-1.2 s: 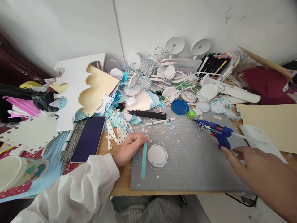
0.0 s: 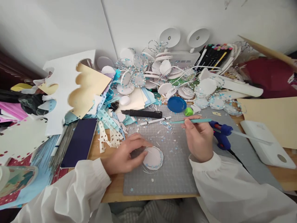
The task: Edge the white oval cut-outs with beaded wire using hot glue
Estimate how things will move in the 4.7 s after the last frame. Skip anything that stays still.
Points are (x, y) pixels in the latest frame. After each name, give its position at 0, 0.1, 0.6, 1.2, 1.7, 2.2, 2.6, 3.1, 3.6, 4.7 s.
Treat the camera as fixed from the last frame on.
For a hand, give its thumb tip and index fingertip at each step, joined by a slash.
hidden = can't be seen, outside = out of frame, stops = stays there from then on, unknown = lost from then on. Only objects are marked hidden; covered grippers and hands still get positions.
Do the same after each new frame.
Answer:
teal tweezers: (191, 121) (190, 123) (185, 131) (178, 137) (178, 139) (178, 137) (175, 137) (173, 135) (170, 136) (173, 132)
left hand: (147, 152)/(153, 148) (149, 157)/(156, 146) (146, 154)/(152, 154) (146, 154)/(156, 153) (147, 153)/(155, 151) (147, 153)/(155, 150) (147, 152)/(154, 151) (147, 157)/(152, 148) (128, 135)/(136, 140) (135, 131)/(135, 142)
right hand: (185, 120)/(186, 120) (184, 122)/(184, 122) (181, 131)/(178, 132) (170, 140)/(170, 142) (169, 143)/(170, 143) (169, 140)/(168, 140) (166, 140)/(166, 140) (167, 137)/(167, 139) (164, 138)/(165, 140) (169, 132)/(169, 134)

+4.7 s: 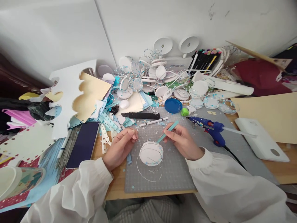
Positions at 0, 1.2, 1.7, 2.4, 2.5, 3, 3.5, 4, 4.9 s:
teal tweezers: (168, 131) (170, 125) (169, 128) (161, 123) (160, 124) (162, 125) (160, 132) (160, 132) (162, 135)
white oval cut-out with beaded wire: (151, 154) (151, 157) (151, 161) stops
left hand: (134, 131)/(134, 141) (147, 148)/(149, 144) (146, 148)/(155, 147) (131, 150)/(126, 160) (130, 150)/(126, 159) (131, 151)/(128, 161) (141, 140)/(144, 140) (140, 139)/(142, 139) (138, 138)/(140, 140)
right hand: (165, 130)/(165, 133) (168, 122)/(169, 123) (160, 128)/(164, 129) (154, 123)/(156, 124) (153, 125)/(155, 125) (153, 124)/(158, 126) (155, 134)/(160, 134) stops

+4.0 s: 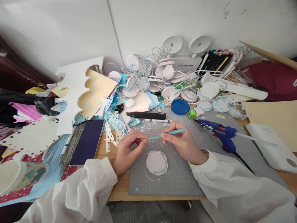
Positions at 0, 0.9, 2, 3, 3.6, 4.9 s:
blue hot glue gun: (221, 130) (221, 130) (221, 130) (221, 130) (208, 119) (179, 128)
teal tweezers: (168, 134) (170, 137) (164, 153) (132, 153) (134, 156) (136, 158)
left hand: (146, 140)/(148, 140) (144, 139)/(146, 141) (148, 140)/(150, 152) (144, 138)/(137, 152) (147, 143)/(138, 155) (150, 146)/(140, 158)
right hand: (163, 135)/(168, 135) (163, 138)/(169, 137) (159, 147)/(154, 153) (225, 147)/(233, 138) (194, 130)/(207, 133) (178, 136)/(185, 139)

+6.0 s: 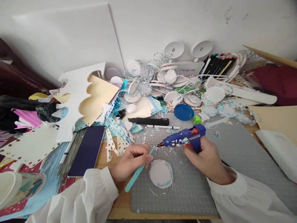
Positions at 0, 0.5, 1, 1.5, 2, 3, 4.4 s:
blue hot glue gun: (186, 136) (192, 134) (236, 138) (239, 140) stops
teal tweezers: (140, 169) (140, 170) (141, 167) (143, 166) (179, 146) (184, 138) (184, 148)
white oval cut-out with beaded wire: (161, 173) (161, 173) (161, 173) (161, 173) (161, 173) (161, 165) (161, 167)
left hand: (155, 156)/(143, 170) (154, 157)/(144, 171) (150, 149)/(149, 164) (147, 147)/(148, 157) (151, 150)/(153, 159) (153, 161)/(160, 164) (155, 167)/(161, 165)
right hand: (185, 144)/(194, 148) (188, 140)/(194, 140) (235, 150)/(246, 153) (179, 170)/(167, 165) (171, 144)/(166, 146) (180, 138)/(181, 138) (177, 152)/(175, 151)

